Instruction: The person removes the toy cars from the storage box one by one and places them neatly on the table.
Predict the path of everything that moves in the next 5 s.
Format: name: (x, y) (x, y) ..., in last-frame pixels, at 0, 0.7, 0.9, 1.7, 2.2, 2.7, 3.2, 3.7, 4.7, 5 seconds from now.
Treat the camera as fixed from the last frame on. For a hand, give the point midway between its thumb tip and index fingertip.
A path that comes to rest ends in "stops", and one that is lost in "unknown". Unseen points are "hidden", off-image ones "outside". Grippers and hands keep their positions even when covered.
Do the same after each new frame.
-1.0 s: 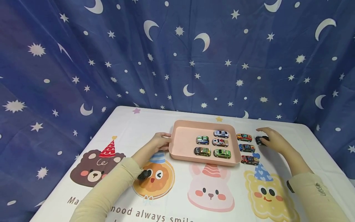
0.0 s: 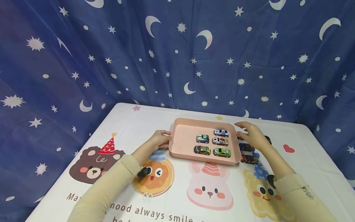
white and green toy car: (202, 139) (202, 139) (202, 139) (202, 138) (202, 138) (203, 136) (206, 135) (213, 133) (235, 137) (243, 138)
right hand: (236, 128) (213, 131) (208, 131) (203, 137) (203, 139) (204, 136) (207, 135) (214, 134) (237, 138) (244, 140)

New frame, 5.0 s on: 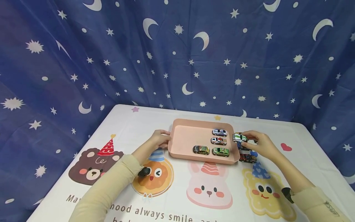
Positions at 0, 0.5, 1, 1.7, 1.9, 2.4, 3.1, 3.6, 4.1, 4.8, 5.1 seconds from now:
white and green toy car: (240, 138) (256, 144) (264, 148) stops
right hand: (242, 139) (257, 145) (266, 149) (264, 149) (264, 149) (265, 150) (263, 145) (259, 140) (244, 139) (222, 142) (213, 144)

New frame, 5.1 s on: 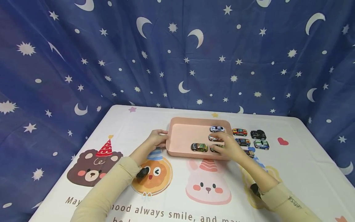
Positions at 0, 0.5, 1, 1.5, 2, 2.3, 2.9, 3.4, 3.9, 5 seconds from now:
olive green and orange toy car: (199, 147) (199, 147) (199, 147) (199, 147) (200, 145) (202, 144) (207, 145) (214, 145) (226, 150) (258, 150)
right hand: (210, 141) (200, 144) (198, 147) (198, 148) (200, 146) (201, 144) (206, 145) (212, 146) (224, 150) (256, 152)

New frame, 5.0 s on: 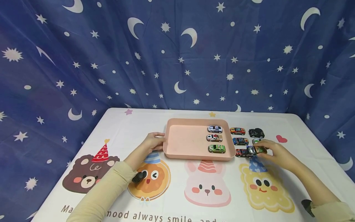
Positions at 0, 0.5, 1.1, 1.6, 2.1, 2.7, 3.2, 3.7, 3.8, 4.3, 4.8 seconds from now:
olive green and orange toy car: (256, 150) (263, 151) (263, 153) stops
right hand: (254, 151) (262, 153) (262, 155) (260, 155) (255, 149) (238, 138) (229, 133) (218, 128) stops

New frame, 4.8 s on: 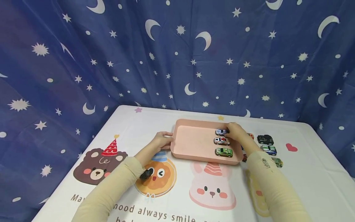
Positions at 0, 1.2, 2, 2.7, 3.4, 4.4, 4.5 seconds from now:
white and blue toy car: (222, 132) (221, 129) (228, 132) (240, 136) (265, 142) (288, 147) (288, 146)
right hand: (224, 133) (223, 129) (230, 132) (242, 137) (266, 143) (290, 149) (290, 148)

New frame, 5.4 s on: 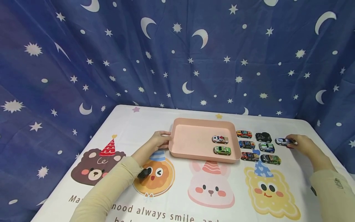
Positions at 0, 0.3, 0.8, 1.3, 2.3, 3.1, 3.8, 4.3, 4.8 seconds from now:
right hand: (288, 143) (287, 143) (285, 142) (284, 139) (270, 136) (249, 134) (230, 134) (220, 134) (217, 139)

